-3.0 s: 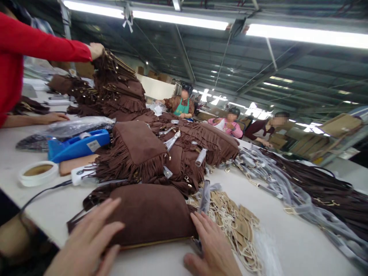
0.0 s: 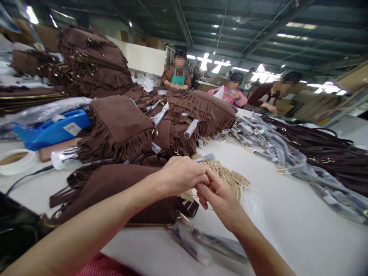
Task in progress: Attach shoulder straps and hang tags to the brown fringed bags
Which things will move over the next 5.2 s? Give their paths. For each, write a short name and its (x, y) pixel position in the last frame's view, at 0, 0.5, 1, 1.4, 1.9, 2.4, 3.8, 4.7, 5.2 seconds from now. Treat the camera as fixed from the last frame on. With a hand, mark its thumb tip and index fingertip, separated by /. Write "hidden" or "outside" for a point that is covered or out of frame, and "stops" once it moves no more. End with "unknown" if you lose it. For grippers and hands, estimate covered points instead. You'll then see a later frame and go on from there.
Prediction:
brown paper hang tag with string: (214, 185) (199, 211) (202, 207) (202, 202) (202, 199) (201, 195) (198, 192) hidden hidden
left hand: (205, 178)/(198, 185) (181, 220)/(180, 219) (179, 201)/(184, 206) (173, 206)/(176, 213) (172, 204)/(178, 208) (173, 201)/(176, 196) (170, 201)/(178, 198) (177, 177)/(176, 178) (176, 194)/(178, 196)
right hand: (195, 184)/(192, 168) (200, 205)/(197, 211) (190, 221)/(185, 225) (189, 216)/(186, 221) (190, 213)/(187, 218) (189, 203)/(188, 212) (178, 206)/(176, 209) (178, 194)/(175, 194) (177, 186)/(174, 189)

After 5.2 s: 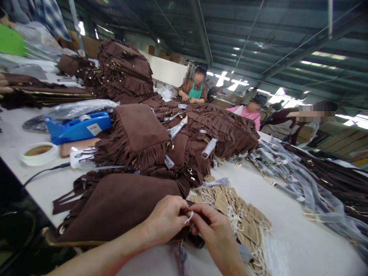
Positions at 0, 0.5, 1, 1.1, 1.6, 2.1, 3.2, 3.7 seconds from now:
left hand: (188, 222)/(189, 225) (186, 220)/(189, 227) (191, 211)/(190, 213) (190, 211)/(190, 213) (188, 220)/(189, 217) (184, 216)/(186, 221) (186, 219)/(185, 214) (187, 216)/(186, 212)
right hand: (190, 213)/(186, 215) (197, 211)/(196, 216) (191, 221)/(188, 227) (192, 218)/(186, 222) (192, 215)/(189, 226) (193, 217)/(192, 228) (218, 243)/(199, 217) (204, 235)/(190, 214)

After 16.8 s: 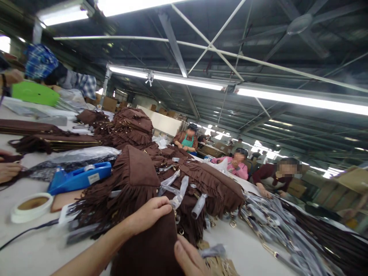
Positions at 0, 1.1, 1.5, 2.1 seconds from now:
brown fringed bag: (151, 245) (139, 268) (150, 264) (161, 263)
left hand: (172, 209)/(171, 215) (143, 185)/(143, 187) (154, 185)/(152, 193) outside

